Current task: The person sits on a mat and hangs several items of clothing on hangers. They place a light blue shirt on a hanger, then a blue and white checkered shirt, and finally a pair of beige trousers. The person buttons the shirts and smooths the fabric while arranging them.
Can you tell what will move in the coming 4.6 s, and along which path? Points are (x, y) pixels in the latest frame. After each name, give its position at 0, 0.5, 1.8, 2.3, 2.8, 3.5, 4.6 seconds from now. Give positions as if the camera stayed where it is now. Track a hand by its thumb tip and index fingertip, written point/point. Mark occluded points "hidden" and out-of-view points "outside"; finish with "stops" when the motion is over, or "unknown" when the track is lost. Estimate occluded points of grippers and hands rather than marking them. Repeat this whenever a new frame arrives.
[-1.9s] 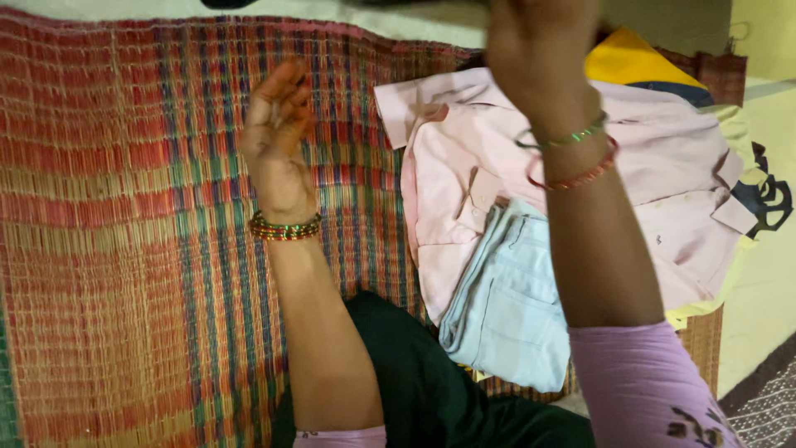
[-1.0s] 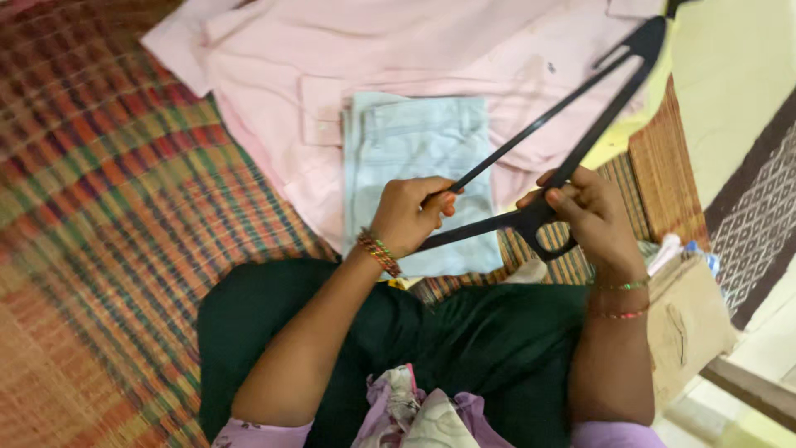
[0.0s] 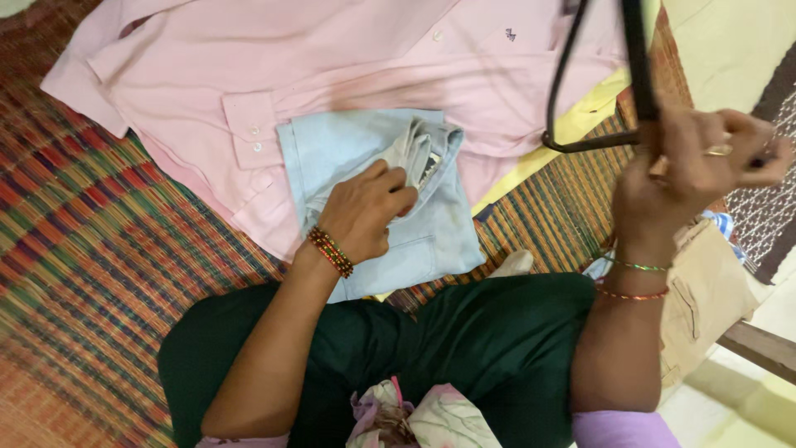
black plastic hanger: (644, 112) (531, 84) (452, 219) (433, 225) (413, 212) (394, 231) (407, 274)
light blue folded jeans: (392, 212) (397, 208) (392, 195) (384, 194) (384, 194) (364, 201) (378, 198)
left hand: (383, 220)/(400, 210) (375, 213)/(395, 182) (378, 202)/(364, 191) (303, 215)/(301, 174) (290, 188)/(298, 164) (291, 209)/(304, 185) (403, 280)/(404, 260)
right hand: (664, 137)/(653, 116) (592, 116)/(588, 107) (450, 248)/(449, 249) (412, 277)/(415, 263) (411, 174)/(416, 106) (405, 197)/(380, 166) (447, 155)/(446, 138)

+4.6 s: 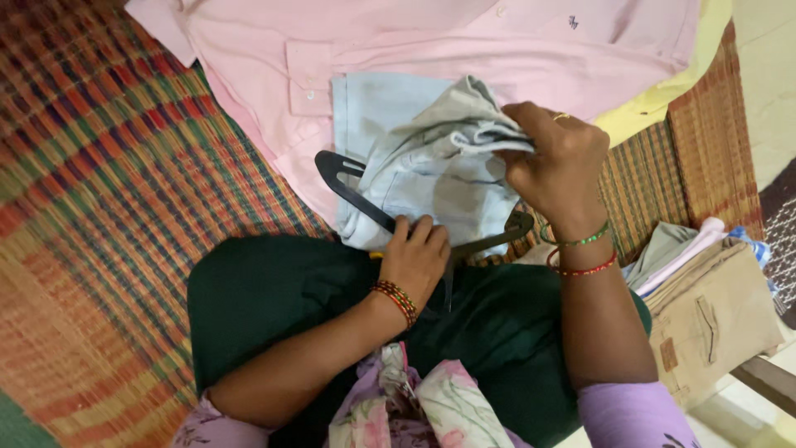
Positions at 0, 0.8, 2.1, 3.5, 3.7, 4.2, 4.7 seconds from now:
black plastic hanger: (442, 251) (450, 299) (438, 404) (333, 230) (690, 297) outside (656, 443)
light blue folded jeans: (429, 168) (435, 185) (441, 157) (503, 236) (506, 226) (634, 421) (638, 418)
left hand: (437, 256)/(440, 239) (429, 304)/(443, 292) (422, 425)/(436, 405) unknown
right hand: (502, 134)/(506, 116) (487, 146)/(488, 106) (532, 85)/(555, 24) (525, 235)/(490, 175) (470, 189)/(459, 163) outside/(783, 247) outside

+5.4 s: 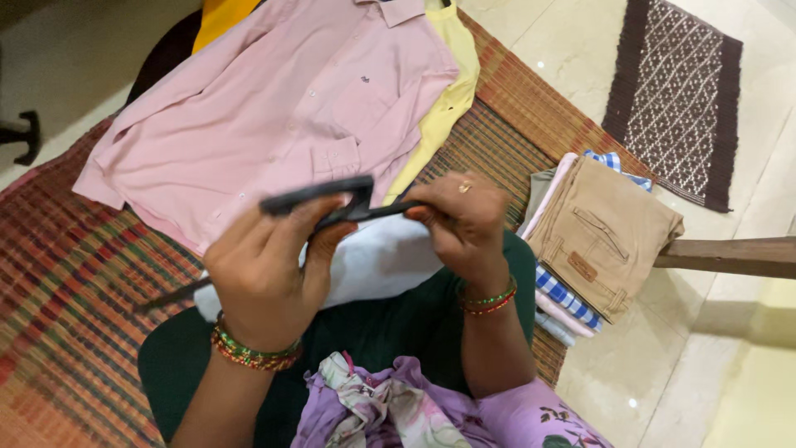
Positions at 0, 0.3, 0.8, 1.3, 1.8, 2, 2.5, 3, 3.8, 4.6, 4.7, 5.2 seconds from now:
black plastic hanger: (348, 212) (374, 149) (378, 31) (354, 115) (358, 123) stops
light blue folded jeans: (371, 259) (340, 201) (314, 187) (303, 195) (296, 186) (304, 181) (302, 196) stops
left hand: (343, 222)/(312, 190) (304, 249)/(224, 218) (282, 259)/(269, 235) (278, 246)/(238, 243) (267, 244)/(238, 237) (262, 241)/(239, 237) (309, 226)/(262, 191) (341, 230)/(281, 196) (341, 241)/(282, 207) (483, 219)/(476, 200) (543, 227)/(546, 207) (540, 217)/(531, 205)
right hand: (403, 209)/(413, 198) (441, 165)/(456, 163) (420, 97)/(419, 114) (375, 152)/(382, 135) (282, 220)/(267, 202) (275, 241)/(257, 220) (296, 194)/(279, 162) (292, 191)/(286, 150) (317, 215)/(316, 182) (509, 183)/(515, 164) (544, 210)/(562, 185) (573, 246)/(581, 226)

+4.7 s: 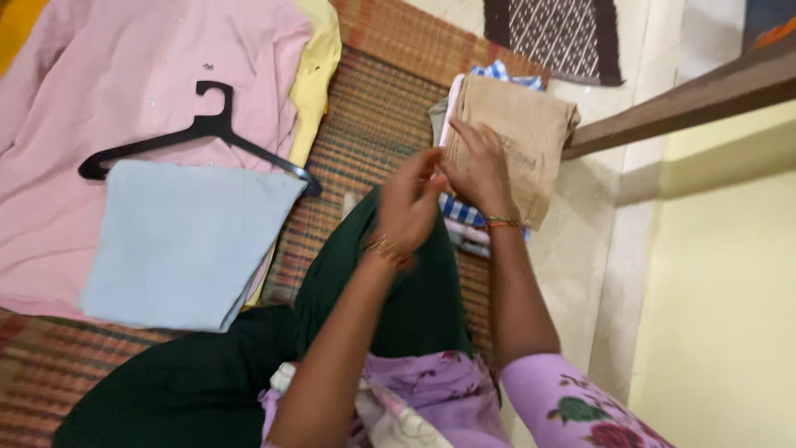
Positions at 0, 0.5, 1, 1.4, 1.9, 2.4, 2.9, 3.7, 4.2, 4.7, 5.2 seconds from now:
blue and white checkered shirt: (463, 210) (463, 210) (485, 177) (511, 147) (370, 170) (178, 219) (181, 320) (221, 303) (228, 300) (233, 305) (210, 294)
beige folded trousers: (520, 143) (511, 137) (519, 128) (580, 117) (542, 98) (511, 149) stops
left hand: (436, 180)/(432, 156) (443, 158)/(431, 148) (471, 207)/(443, 179) (491, 190)/(489, 186) (304, 190)/(329, 142) (102, 324)/(97, 257) (201, 412)/(196, 412) (180, 270)/(173, 267) (189, 266)/(184, 265) (196, 266)/(194, 265) (174, 283)/(165, 269)
right hand: (433, 159)/(442, 123) (485, 175)/(486, 152) (521, 164)/(524, 147) (622, 104)/(642, 92) (544, 143)/(547, 136) (313, 134)/(284, 130) (211, 285)/(202, 259) (195, 259)/(203, 268) (212, 258)/(214, 267) (214, 263)/(216, 267) (198, 258)/(211, 262)

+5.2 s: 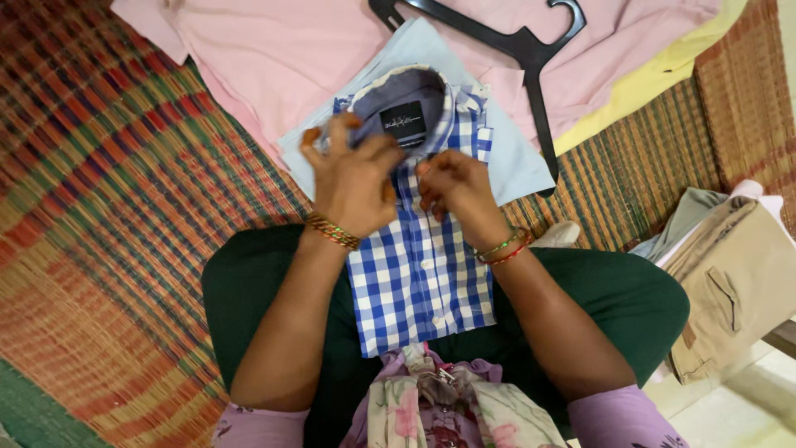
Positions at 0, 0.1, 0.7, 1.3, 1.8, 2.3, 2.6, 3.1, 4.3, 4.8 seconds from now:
blue and white checkered shirt: (413, 224) (413, 231) (408, 223) (403, 217) (410, 212) (411, 220) (420, 222) (428, 243) outside (165, 180)
left hand: (389, 185)/(391, 161) (396, 198)/(400, 175) (412, 210)/(404, 203) (412, 201)/(407, 194) (378, 155)/(366, 142) (344, 157)/(366, 129) (343, 154)/(359, 110) (362, 181)/(383, 137) unknown
right hand: (421, 168)/(427, 182) (401, 199)/(417, 201) (424, 200)/(423, 199) (424, 200)/(425, 209) (457, 176)/(467, 175) (426, 150)/(441, 149) (486, 148)/(480, 139) (534, 169)/(517, 162) (366, 265)/(343, 194) (409, 218)/(400, 180)

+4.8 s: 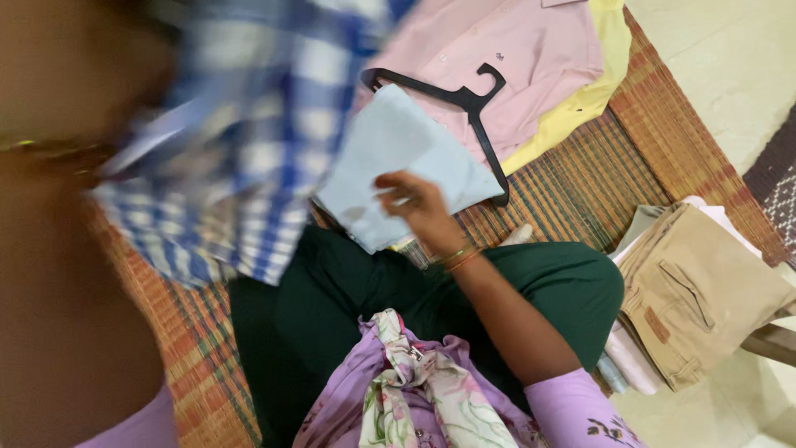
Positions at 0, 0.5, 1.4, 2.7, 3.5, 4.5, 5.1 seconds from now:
black plastic hanger: (468, 100) (468, 100) (468, 100) (745, 141) (462, 39) (448, 78) (448, 78)
light blue folded jeans: (398, 156) (398, 156) (398, 156) (611, 150) (435, 155) (455, 195) (431, 183)
blue and white checkered shirt: (249, 137) (329, 189) (241, 164) (287, 151) (277, 176) stops
left hand: (188, 66)/outside (325, 117)/(373, 90) (112, 147)/(117, 82) (437, 18)/(433, 21) (381, 177)/(387, 168) (398, 218)/(388, 183) (369, 184)/(373, 172)
right hand: (384, 205)/(377, 182) (391, 160)/(412, 117) (423, 182)/(433, 150) (627, 193)/(672, 125) (486, 157)/(497, 129) (419, 160)/(396, 127) (428, 204)/(407, 131)

